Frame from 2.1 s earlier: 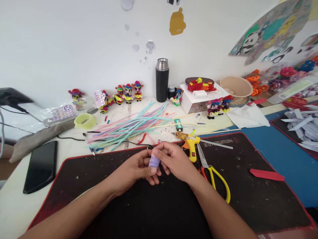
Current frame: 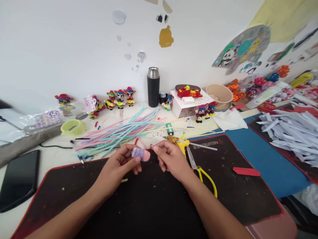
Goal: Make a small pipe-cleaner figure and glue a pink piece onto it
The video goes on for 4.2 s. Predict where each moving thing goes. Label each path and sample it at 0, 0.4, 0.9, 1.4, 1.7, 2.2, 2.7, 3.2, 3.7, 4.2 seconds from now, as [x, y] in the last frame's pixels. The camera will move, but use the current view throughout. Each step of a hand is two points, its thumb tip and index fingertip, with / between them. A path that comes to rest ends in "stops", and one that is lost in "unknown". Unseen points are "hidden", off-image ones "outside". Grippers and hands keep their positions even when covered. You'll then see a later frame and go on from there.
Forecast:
purple and pink pipe-cleaner figure: [141, 155] [142, 155] [143, 157] [143, 157] [142, 158] [138, 155] [136, 152] stops
yellow hot glue gun: [182, 145] [181, 147] [179, 146] [184, 148] [187, 145] [165, 152] [171, 151] [166, 157] stops
left hand: [143, 156]/[141, 153] [143, 156]/[142, 154] [145, 159]/[143, 156] [144, 159]/[143, 156] [142, 159]/[143, 154] [138, 153]/[142, 148] [137, 150]/[138, 141] [136, 149]/[134, 143] [137, 152]/[136, 144] [138, 152]/[137, 145]
right hand: [153, 146]/[154, 153] [181, 152]/[185, 154] [179, 148]/[183, 152] [183, 149]/[187, 158] [190, 149]/[184, 157] [165, 158]/[156, 161] [166, 152]/[159, 157] [158, 158]/[153, 169] [158, 158]/[155, 172] [157, 158]/[155, 172]

